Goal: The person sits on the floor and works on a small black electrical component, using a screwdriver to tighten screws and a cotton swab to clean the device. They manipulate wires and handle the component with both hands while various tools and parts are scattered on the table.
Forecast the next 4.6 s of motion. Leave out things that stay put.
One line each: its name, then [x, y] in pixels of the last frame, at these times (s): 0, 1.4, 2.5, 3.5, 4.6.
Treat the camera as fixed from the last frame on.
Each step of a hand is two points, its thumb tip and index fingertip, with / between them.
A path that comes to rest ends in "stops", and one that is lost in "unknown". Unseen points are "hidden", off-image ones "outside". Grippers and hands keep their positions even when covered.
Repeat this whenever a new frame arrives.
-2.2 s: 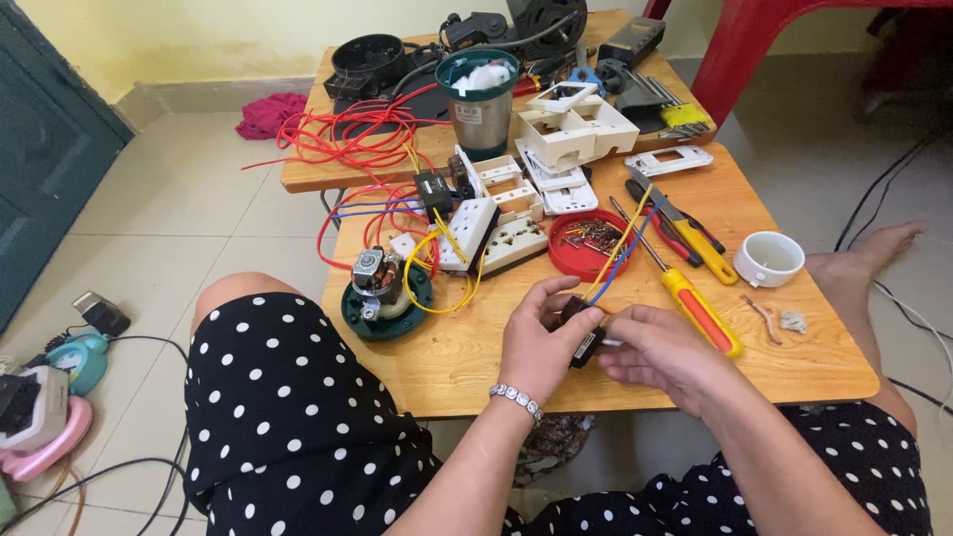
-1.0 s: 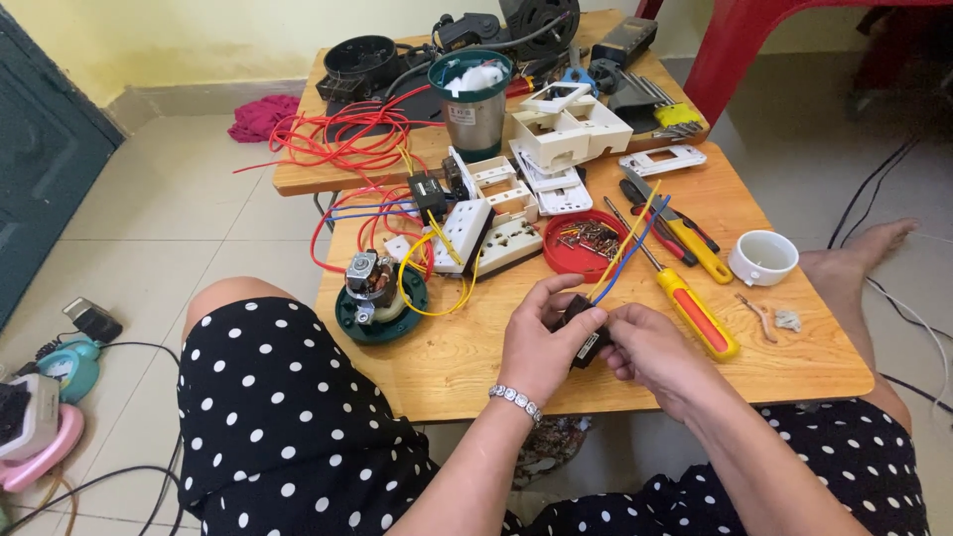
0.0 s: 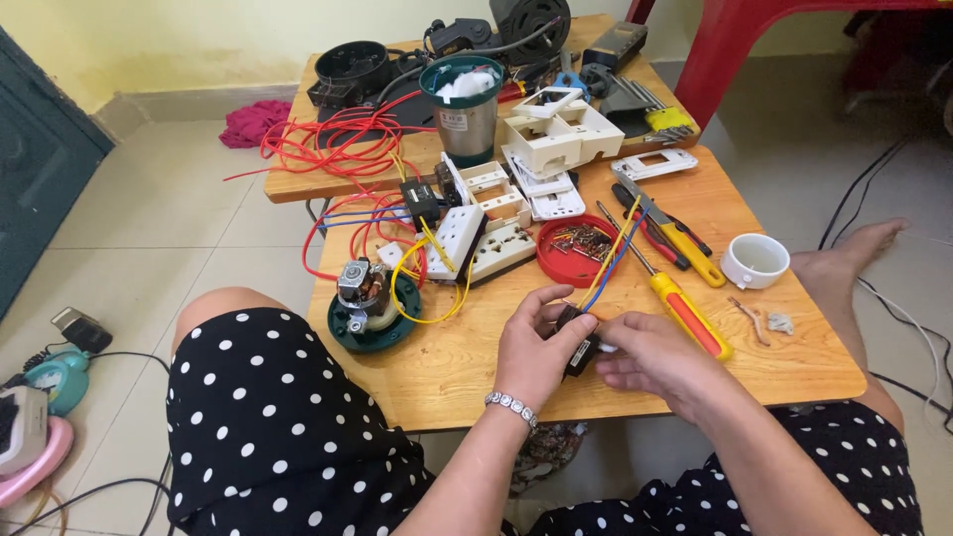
black electrical component with blue and yellow wires: [576, 342] [581, 343] [577, 341] [580, 344] [560, 327]
small white cotton wad: [606, 345] [609, 349] [609, 341] [608, 343] [588, 306]
left hand: [593, 322]/[572, 291] [598, 326]/[574, 288] [593, 320]/[570, 289] [593, 319]/[571, 289] [577, 292]/[540, 282]
right hand: [597, 332]/[599, 340] [601, 341]/[598, 340] [604, 327]/[605, 335] [598, 334]/[599, 339] [579, 314]/[583, 302]

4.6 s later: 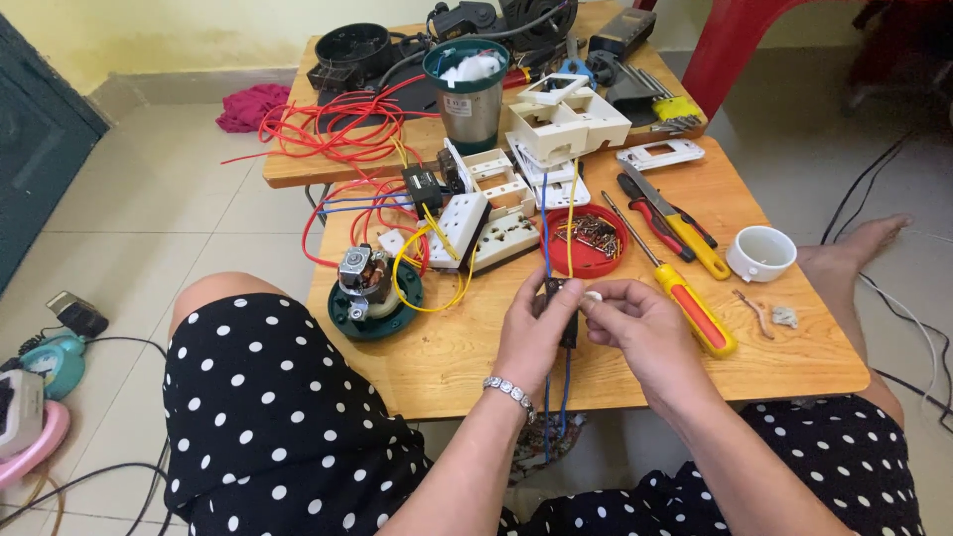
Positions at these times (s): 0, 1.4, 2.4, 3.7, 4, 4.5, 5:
small white cotton wad: [593, 298] [574, 303] [581, 310] [569, 292] [567, 294] [565, 293] [587, 277]
left hand: [583, 283]/[544, 273] [558, 278]/[564, 285] [603, 303]/[597, 312] [533, 274]/[560, 279] [545, 279]/[569, 295] [530, 278]/[557, 294] [520, 276]/[563, 290]
right hand: [584, 305]/[588, 293] [572, 316]/[565, 293] [593, 310]/[588, 301] [572, 302]/[575, 290] [571, 299]/[574, 289] [570, 298]/[574, 292] [593, 279]/[594, 271]

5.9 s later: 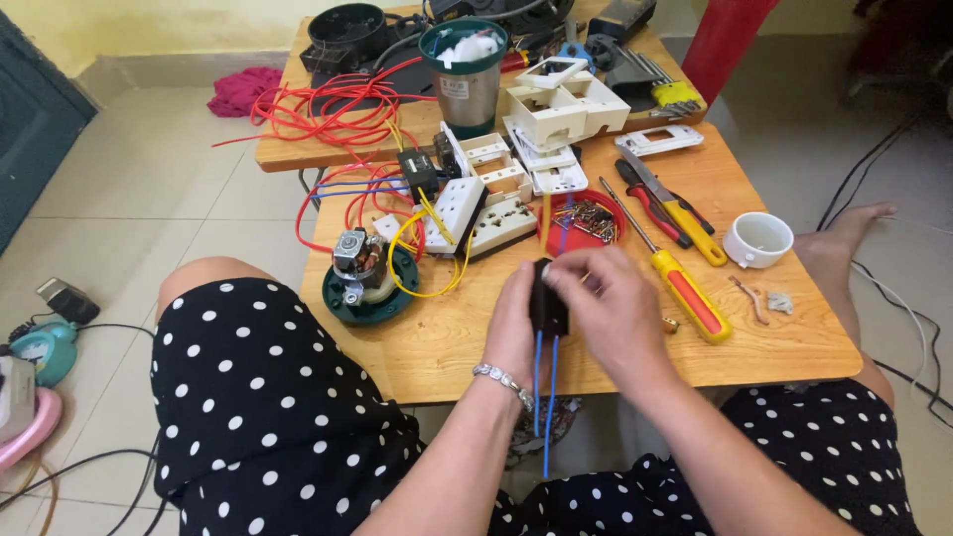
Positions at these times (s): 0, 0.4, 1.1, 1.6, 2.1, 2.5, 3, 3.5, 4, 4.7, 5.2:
black electrical component with blue and yellow wires: [548, 301] [535, 286] [541, 297] [540, 293] [551, 303] [568, 301] [547, 293] [538, 288] [545, 301] [539, 298] [530, 291]
small white cotton wad: [548, 274] [559, 284] [544, 278] [544, 283] [558, 279] [592, 256] [544, 307] [530, 306] [538, 291] stops
left hand: [526, 259]/[543, 265] [509, 258]/[528, 277] [517, 263]/[538, 284] [526, 244]/[533, 267] [542, 258]/[552, 275] [562, 265]/[569, 274] [528, 254]/[546, 273] [518, 247]/[538, 266] [525, 257]/[544, 275] [520, 254]/[530, 273] [509, 255]/[537, 266]
right hand: [554, 278]/[556, 272] [564, 286]/[563, 281] [547, 289]/[549, 279] [547, 294]/[548, 283] [562, 283]/[563, 274] [600, 261]/[600, 252] [547, 317]/[548, 307] [530, 315]/[534, 302] [544, 298]/[545, 288] [550, 295]/[547, 281] [541, 291]/[536, 282]

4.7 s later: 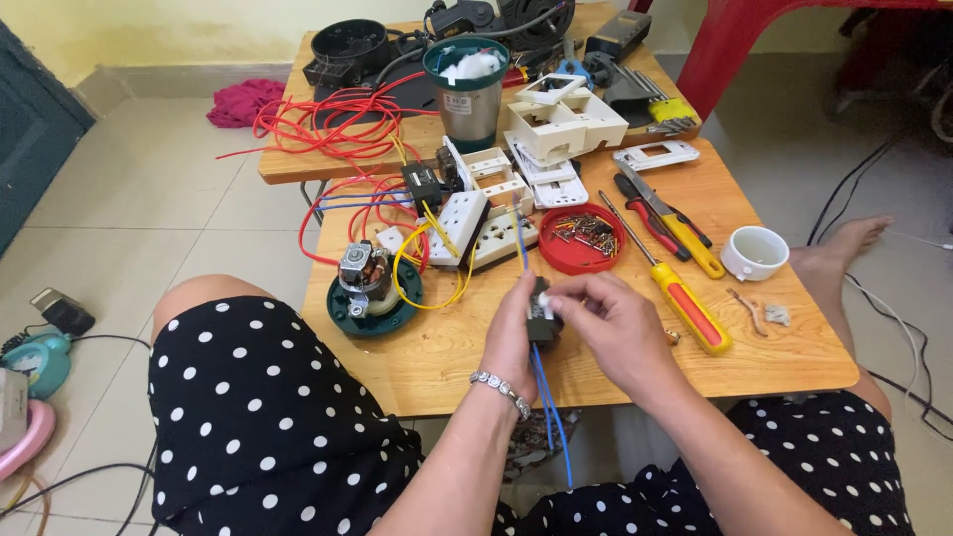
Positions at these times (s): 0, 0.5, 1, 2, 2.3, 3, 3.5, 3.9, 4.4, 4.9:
black electrical component with blue and yellow wires: [542, 313] [532, 305] [531, 300] [567, 317] [567, 315] [572, 317] stops
small white cotton wad: [545, 302] [538, 305] [570, 274] [570, 287] [573, 284] [580, 284] [582, 294] [582, 294] [582, 293] [577, 281]
left hand: [523, 269]/[533, 288] [512, 270]/[539, 280] [495, 267]/[527, 277] [549, 277]/[565, 281] [546, 279]/[563, 276] [555, 280]/[571, 279] [564, 283]/[573, 280] [571, 287]/[573, 280] [565, 280]/[571, 277] [561, 268]/[574, 276]
right hand: [553, 309]/[550, 296] [544, 305]/[539, 297] [578, 278]/[577, 269] [583, 295]/[576, 284] [583, 291]/[583, 278] [585, 291]/[590, 271] [587, 300]/[589, 289] [599, 303]/[601, 301] [589, 295]/[586, 296] [580, 284]/[575, 279]

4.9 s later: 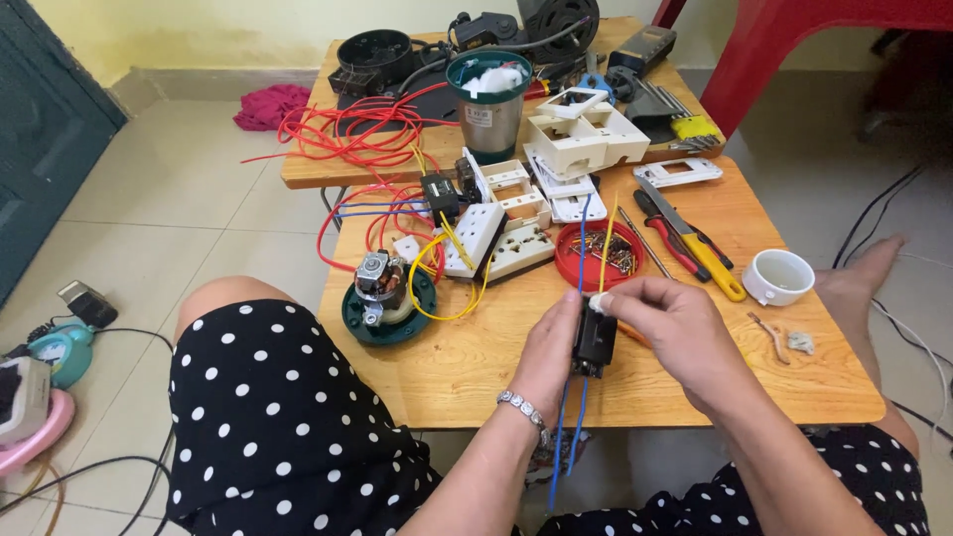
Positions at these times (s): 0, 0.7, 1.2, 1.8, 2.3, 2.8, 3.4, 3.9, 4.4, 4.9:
black electrical component with blue and yellow wires: [594, 337] [599, 352] [605, 353] [602, 352] [605, 355] [604, 348] [593, 317] [597, 316] [601, 326] [594, 327]
small white cotton wad: [597, 302] [599, 316] [603, 302] [606, 316] [612, 317] [610, 318] [631, 288] [614, 288] [612, 285] [623, 297]
left hand: [581, 289]/[594, 296] [593, 304]/[608, 316] [605, 301]/[611, 323] [627, 317]/[606, 335] [630, 319]/[609, 339] [641, 327]/[607, 328] [606, 290]/[588, 285] [603, 290]/[589, 279] [596, 286]/[593, 283] [630, 315]/[604, 291]
right hand: [601, 306]/[595, 300] [613, 327]/[606, 317] [613, 318]/[604, 307] [622, 325]/[614, 321] [625, 326]/[619, 327] [619, 321]/[613, 320] [634, 289]/[627, 294] [617, 288]/[619, 283] [615, 280]/[617, 279] [619, 278]/[615, 285]

